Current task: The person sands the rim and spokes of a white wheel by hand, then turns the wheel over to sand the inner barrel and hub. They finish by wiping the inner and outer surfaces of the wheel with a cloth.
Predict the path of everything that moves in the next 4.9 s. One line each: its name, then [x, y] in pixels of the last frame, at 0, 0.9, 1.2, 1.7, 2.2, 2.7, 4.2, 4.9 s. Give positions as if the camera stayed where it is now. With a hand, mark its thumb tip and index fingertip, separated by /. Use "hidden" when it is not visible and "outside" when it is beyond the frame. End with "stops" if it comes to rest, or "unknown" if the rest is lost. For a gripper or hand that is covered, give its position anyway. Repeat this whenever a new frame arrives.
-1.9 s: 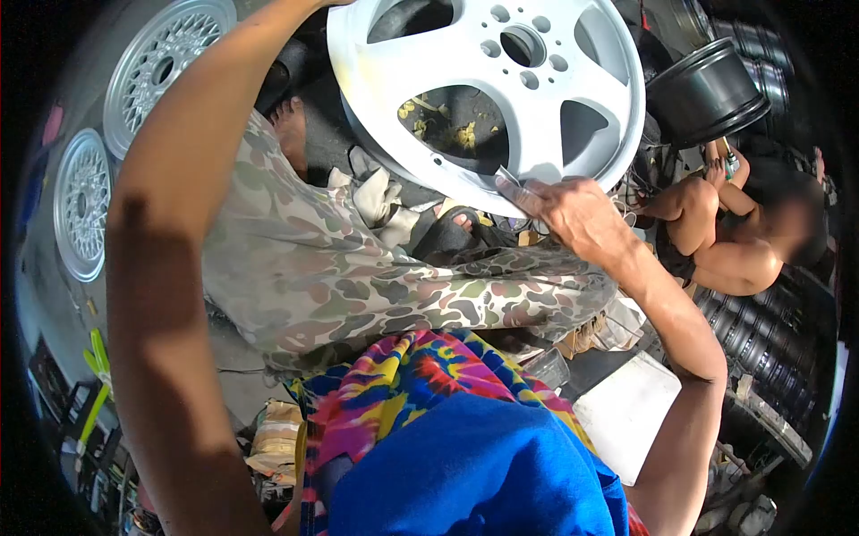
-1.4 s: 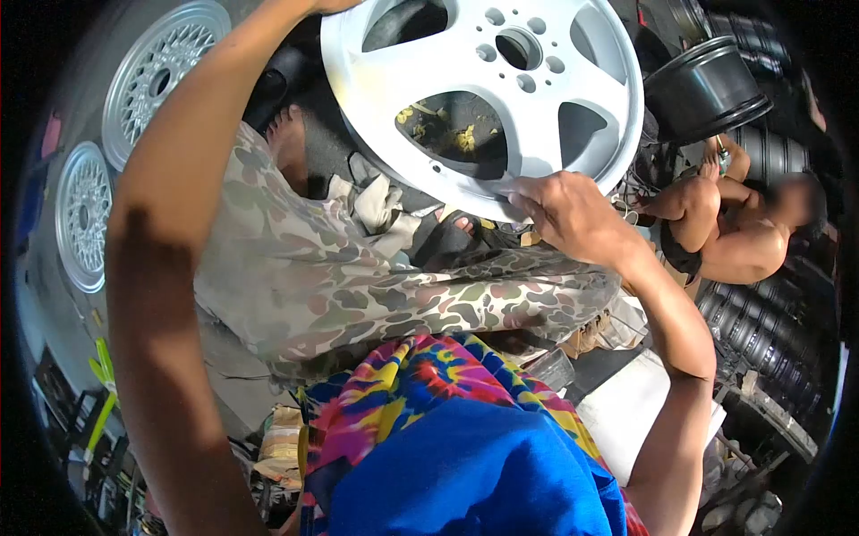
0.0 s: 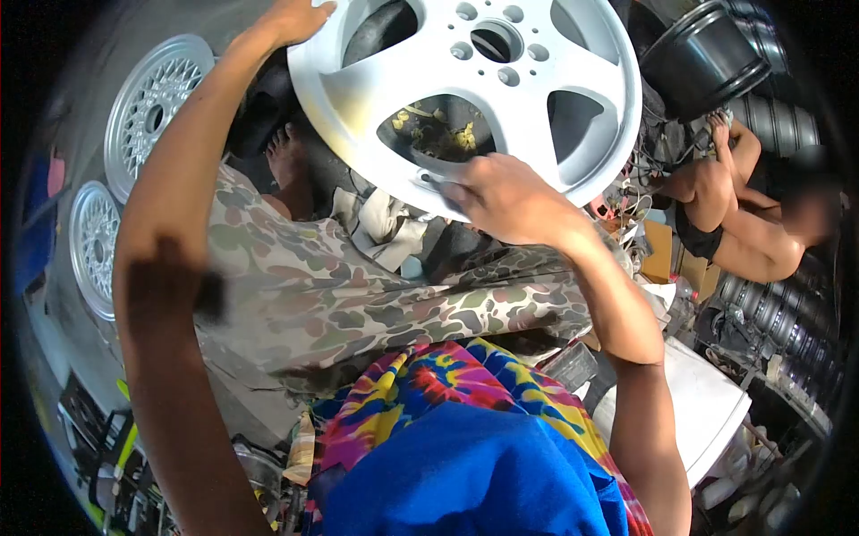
small folded piece of sandpaper: [436, 170] [444, 166] [436, 167] [429, 167] [428, 166] [475, 193] [429, 162] [428, 165]
right hand: [453, 183]/[459, 190] [458, 193]/[459, 195] [458, 193]/[460, 190] [461, 188]/[464, 188] [448, 175]/[439, 177] [488, 202]/[496, 200] [441, 165]/[437, 160] [449, 177]/[449, 173]

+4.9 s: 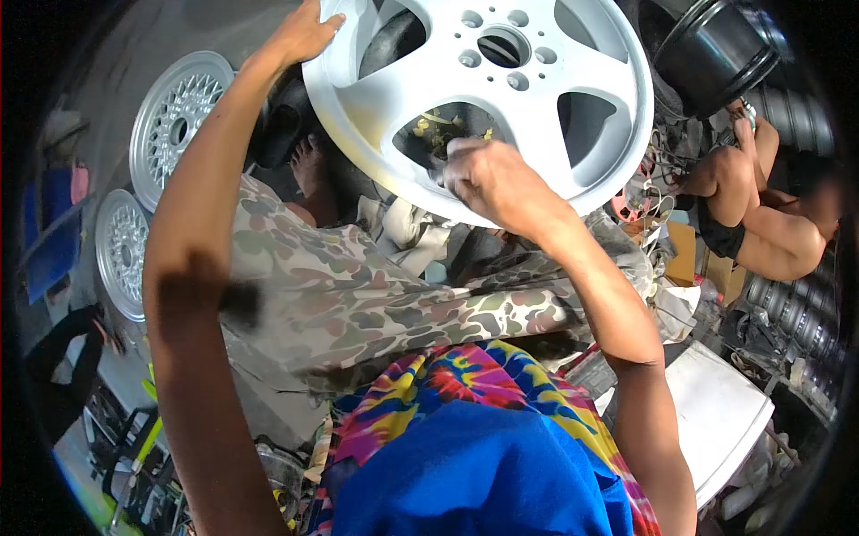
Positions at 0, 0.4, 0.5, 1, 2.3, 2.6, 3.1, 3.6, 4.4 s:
small folded piece of sandpaper: [444, 170] [430, 162] [405, 155] [424, 164] [407, 156] [404, 151] [434, 129] [408, 140] [427, 165]
right hand: [464, 181]/[465, 177] [441, 165]/[440, 163] [421, 159]/[415, 155] [435, 168]/[434, 169] [419, 160]/[423, 161] [423, 156]/[410, 155] [424, 148]/[423, 141] [413, 149]/[419, 144] [441, 176]/[437, 166]

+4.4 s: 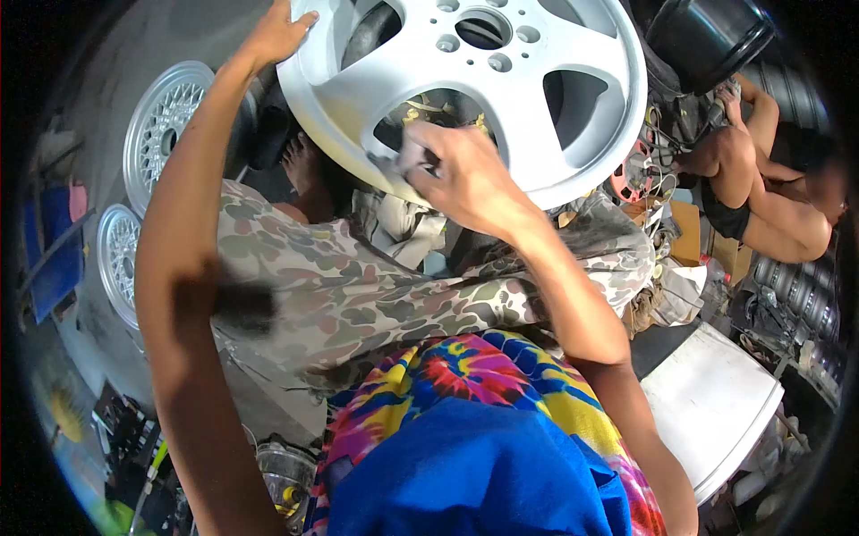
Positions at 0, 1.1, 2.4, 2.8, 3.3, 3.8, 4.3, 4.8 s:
small folded piece of sandpaper: [408, 155] [418, 154] [436, 145] [418, 156] [538, 132] [533, 127] [465, 144] [444, 159]
left hand: [313, 11]/outside [315, 14]/outside [307, 14]/[277, 2] [320, 13]/[304, 0] [401, 204]/[403, 173] [442, 228]/[446, 187] [426, 216]/[422, 186] [404, 143]/[399, 125]
right hand: [423, 166]/[418, 156] [421, 164]/[416, 156] [446, 150]/[441, 141] [433, 164]/[429, 158] [531, 134]/[543, 126] [541, 139]/[539, 129] [472, 155]/[476, 126] [462, 166]/[453, 147]

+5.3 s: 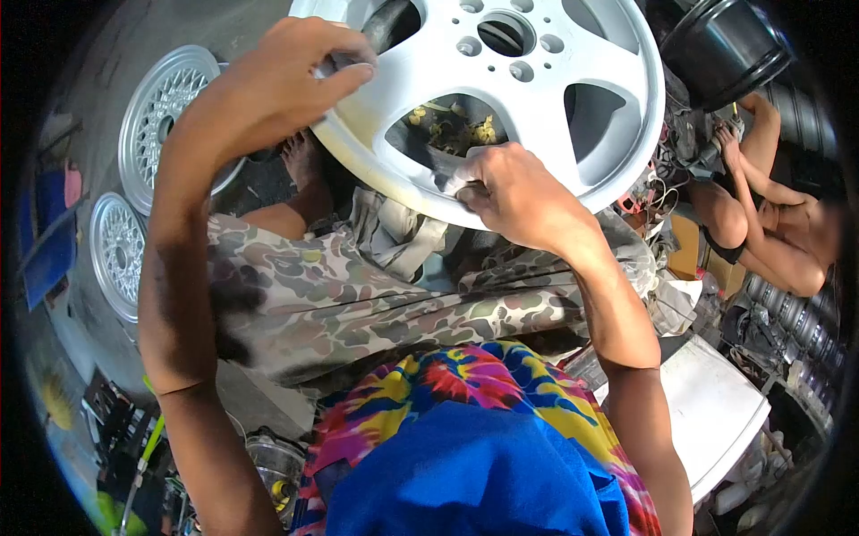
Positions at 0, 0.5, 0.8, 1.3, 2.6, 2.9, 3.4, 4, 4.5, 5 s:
small folded piece of sandpaper: [450, 170] [410, 159] [421, 164] [395, 148] [448, 149] [411, 151] [408, 147] [399, 135] [441, 156] [436, 150]
left hand: [361, 61]/[361, 43] [356, 53]/[354, 39] [345, 54]/[344, 44] [344, 50]/[349, 39] [389, 217]/[401, 197] [371, 147]/[369, 138] [373, 91]/[350, 54] [375, 106]/[355, 60] [393, 115]/[370, 70] [395, 110]/[366, 66]
right hand: [464, 189]/[456, 187] [430, 167]/[416, 162] [427, 168]/[419, 167] [412, 154]/[405, 156] [463, 162]/[459, 141] [425, 162]/[417, 151] [413, 160]/[405, 142] [400, 142]/[407, 138] [449, 168]/[436, 149] [447, 161]/[443, 146]

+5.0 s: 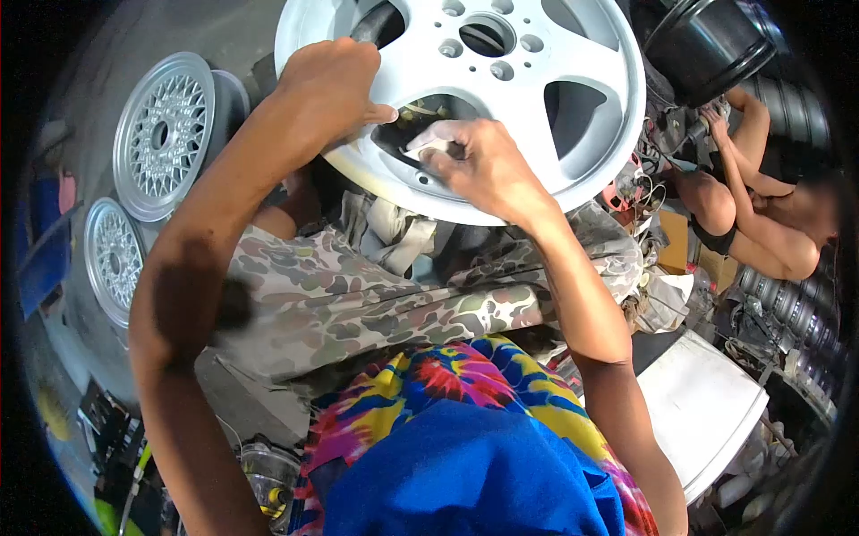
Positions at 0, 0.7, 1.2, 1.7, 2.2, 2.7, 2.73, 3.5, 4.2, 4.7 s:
small folded piece of sandpaper: [423, 147] [473, 163] [475, 190] [418, 171] [378, 161] [412, 164] [408, 163] [428, 149] [445, 171] [413, 154]
left hand: [383, 110]/[355, 69] [366, 176]/[370, 165] [359, 172]/[366, 157] [305, 82]/[314, 71] [314, 81]/[320, 71] [312, 82]/[319, 73] [312, 81]/[318, 72] [317, 86]/[322, 78] unknown
right hand: [433, 158]/[429, 144] [492, 169]/[482, 159] [482, 195]/[481, 182] [415, 175]/[410, 167] [398, 168]/[389, 158] [412, 161]/[410, 159] [412, 160]/[412, 159] [444, 154]/[439, 152] [451, 178]/[452, 170] [417, 157]/[426, 155]

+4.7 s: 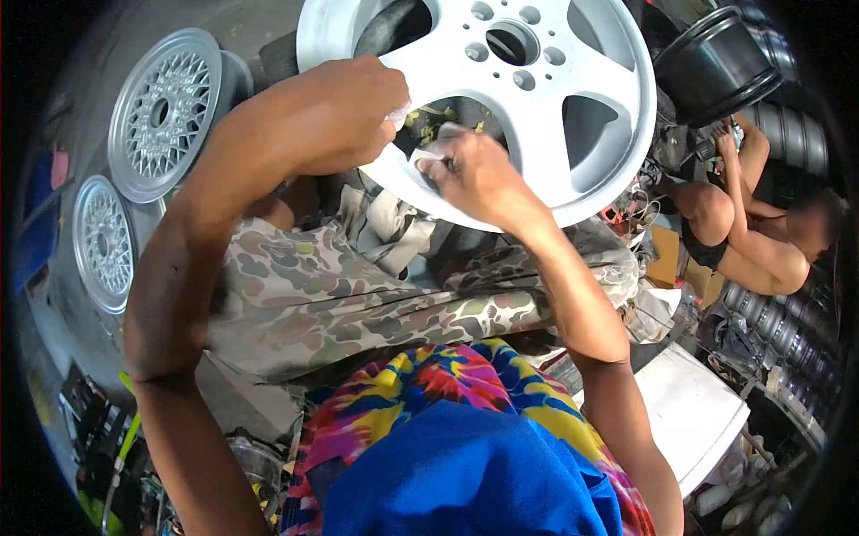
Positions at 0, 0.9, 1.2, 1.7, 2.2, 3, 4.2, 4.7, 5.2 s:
small folded piece of sandpaper: [429, 154] [470, 182] [557, 145] [571, 178] [555, 198] [486, 198] [588, 173] [578, 185] [561, 196]
left hand: [375, 125]/[377, 114] [385, 208]/[388, 196] [383, 199]/[385, 191] [465, 259]/[442, 210] [528, 174]/[515, 167] [412, 99]/[396, 69] outside [442, 104]/[468, 14] [496, 165]/[571, 128]
right hand: [434, 158]/[442, 157] [478, 183]/[476, 181] [576, 165]/[566, 148] [579, 190]/[582, 189] [559, 222]/[557, 202] [498, 202]/[507, 197] [590, 167]/[598, 174] [585, 187]/[595, 187] [562, 193]/[578, 198]

